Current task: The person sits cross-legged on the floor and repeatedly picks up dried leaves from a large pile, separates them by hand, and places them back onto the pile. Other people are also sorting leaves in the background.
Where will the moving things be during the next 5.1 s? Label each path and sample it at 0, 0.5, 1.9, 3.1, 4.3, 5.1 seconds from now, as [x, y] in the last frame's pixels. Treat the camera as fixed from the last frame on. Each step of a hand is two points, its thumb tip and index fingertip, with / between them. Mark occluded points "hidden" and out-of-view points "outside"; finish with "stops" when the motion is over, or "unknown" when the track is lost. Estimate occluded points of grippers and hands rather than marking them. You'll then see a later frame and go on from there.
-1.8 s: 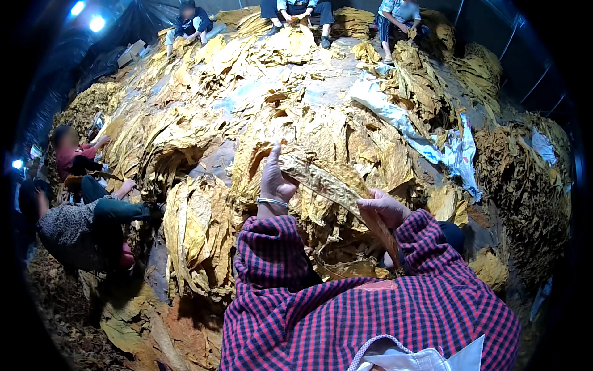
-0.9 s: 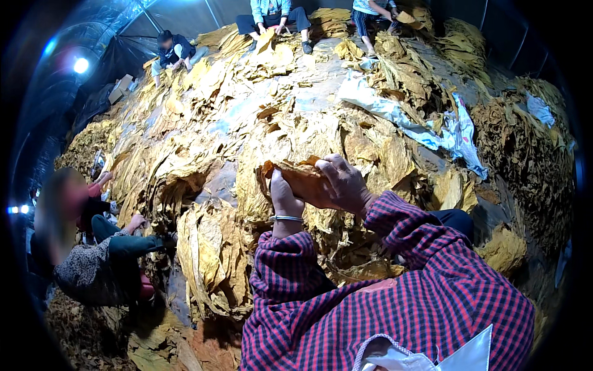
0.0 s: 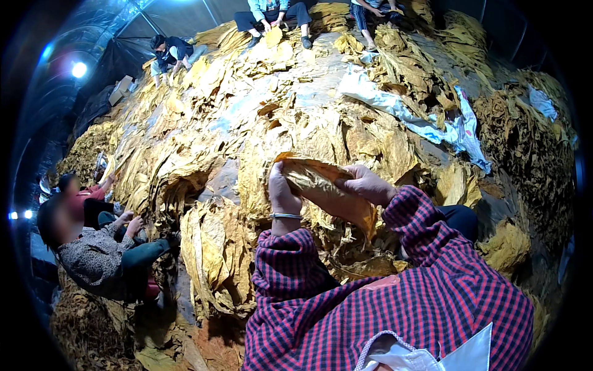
long pale yellow dried leaf: [326, 188] [335, 190] [346, 175] [459, 196] [456, 192] [459, 177]
left hand: [279, 162]/[288, 159] [245, 168]/[250, 170] [325, 158]/[323, 154] [289, 175]/[291, 175] [351, 226]/[346, 219] [328, 218]/[313, 220]
right hand: [336, 184]/[330, 183] [360, 168]/[357, 181] [343, 177]/[334, 165] [464, 202]/[470, 203] [448, 202]/[449, 199] [391, 177]/[386, 180]

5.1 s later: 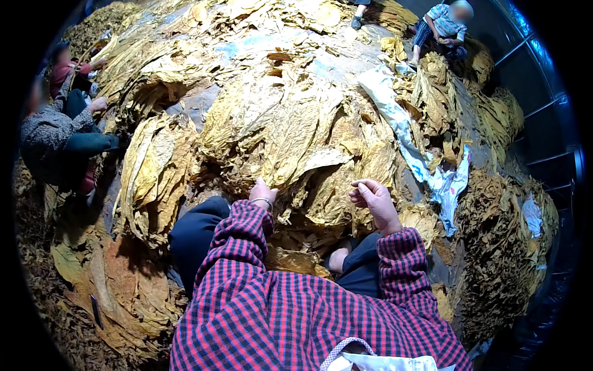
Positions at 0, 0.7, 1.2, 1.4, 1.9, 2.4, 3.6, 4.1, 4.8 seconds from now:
broad golden dried leaf: hidden [390, 145] [419, 171] [418, 166] [393, 165] [373, 142] [298, 173] [278, 246] [294, 268]
narrow tan dried leaf: [317, 162] [317, 162] [311, 158] [270, 123] [295, 144] hidden hidden hidden hidden
left hand: [277, 189]/[261, 183] [358, 211]/[356, 193] [277, 178]/[275, 176] [270, 168]/[266, 159] [289, 174]/[284, 150] [370, 208]/[373, 184] [297, 191]/[300, 189] [280, 254]/[290, 263] [261, 286]/[261, 269]
right hand: [360, 185]/[354, 186] [385, 167]/[377, 162] [420, 174]/[418, 172] [416, 173]/[415, 169] [392, 173]/[392, 171] [376, 170]/[370, 168] [348, 201]/[348, 187] [348, 199]/[345, 191] [356, 208]/[354, 199]

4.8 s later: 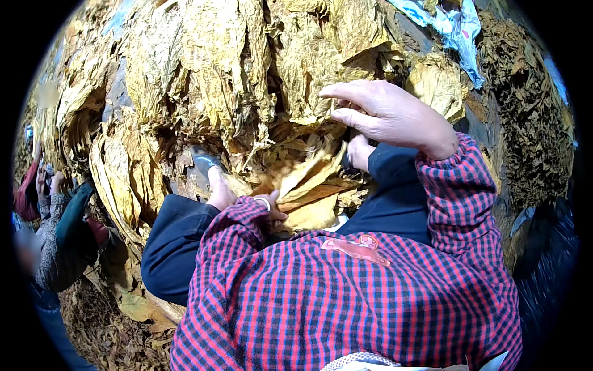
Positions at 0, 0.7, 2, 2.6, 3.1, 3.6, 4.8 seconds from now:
stack of golden dried leaves: [313, 195] [327, 200] [327, 200] [327, 200] [338, 199] [307, 209] [297, 210]
left hand: [284, 219]/[276, 198] [274, 178]/[265, 174] [305, 202]/[305, 181] [299, 183]/[296, 165] [301, 197]/[299, 179] [311, 229]/[302, 207] [189, 177]/[185, 165]
right hand: [340, 113]/[331, 94] [342, 110]/[331, 89] [334, 149]/[331, 131] [346, 169]/[343, 149] [369, 139]/[370, 127] [388, 169]/[376, 142] [355, 138]/[347, 114]

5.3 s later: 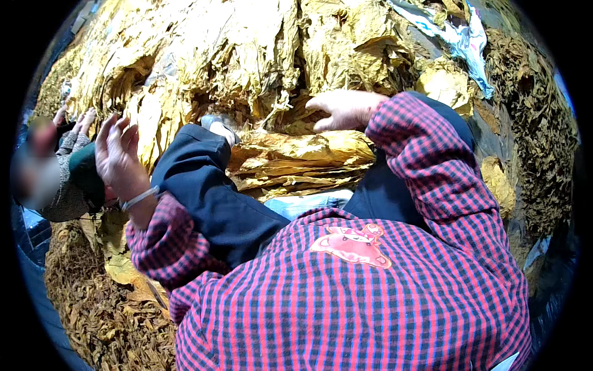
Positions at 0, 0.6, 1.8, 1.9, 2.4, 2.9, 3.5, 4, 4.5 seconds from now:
stack of golden dried leaves: [301, 162] [293, 178] [283, 167] [287, 177] [276, 171] [295, 173] [287, 175] [280, 185] [280, 185]
bunch of golden-brown dried leaves: hidden hidden hidden hidden hidden hidden [237, 138] [242, 145] [228, 106]
left hand: [112, 128]/[113, 117] [150, 124]/[155, 116] [183, 148]/[187, 138] [187, 148]/[191, 138] [191, 151]/[194, 142] [193, 152]/[198, 141] [195, 153]/[200, 142] [194, 149]/[199, 139] [189, 143]/[195, 135]
right hand: [318, 128]/[311, 105] [309, 206]/[298, 180] [298, 181]/[293, 153] [305, 205]/[290, 183] [297, 177]/[294, 160] [317, 206]/[321, 197] [304, 209]/[284, 204] [318, 159]/[317, 148] [319, 103]/[308, 95]

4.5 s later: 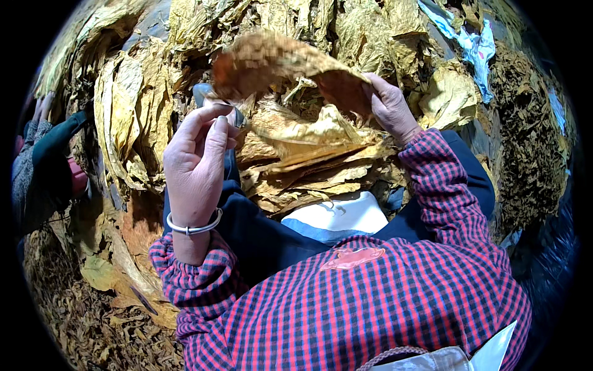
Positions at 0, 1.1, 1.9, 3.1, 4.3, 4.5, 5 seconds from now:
bunch of golden-brown dried leaves: [292, 72] [125, 139] [120, 151] [227, 153] [156, 147] [160, 150] [191, 143]
wrinkled amber dried leaf: hidden hidden hidden hidden [320, 138] [316, 141] [242, 97]
left hand: [224, 120]/[231, 107] [165, 125]/[164, 113] [120, 145]/[125, 125] [217, 129]/[227, 116] [131, 138]/[131, 123] [142, 135]/[141, 120] [199, 123]/[206, 108]
right hand: [370, 90]/[360, 77] [318, 162]/[318, 157] [361, 167]/[364, 164] [253, 140]/[254, 135] [357, 130]/[358, 125] [355, 142]/[349, 138] [294, 105]/[268, 91]

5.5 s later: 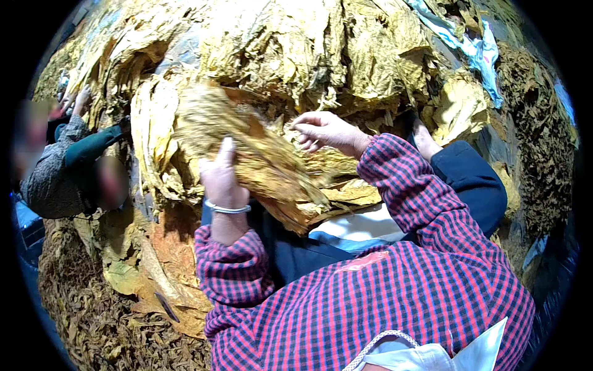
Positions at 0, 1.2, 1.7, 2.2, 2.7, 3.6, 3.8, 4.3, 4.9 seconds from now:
bunch of golden-brown dried leaves: [250, 162] [199, 157] [200, 158] [199, 162] [199, 157] [252, 126] [309, 151] [298, 120] [316, 127]
broad orange-tan dried leaf: hidden [337, 154] [337, 154] [337, 154] [333, 152] [400, 79] [410, 78] [383, 39] [308, 98]
left hand: [228, 138]/[219, 129] [169, 148]/[167, 140] [168, 149]/[169, 142] [165, 151]/[166, 143] [169, 147]/[167, 140] [276, 151]/[259, 134] [289, 149]/[277, 134] [300, 124]/[304, 114] [328, 143]/[333, 138]
right hand: [301, 132]/[297, 131] [347, 203]/[332, 199] [344, 200]/[329, 198] [348, 193]/[337, 189] [360, 155]/[359, 150] [420, 115]/[415, 105] [424, 109]/[421, 99] [409, 78]/[395, 64] [342, 163]/[352, 128]

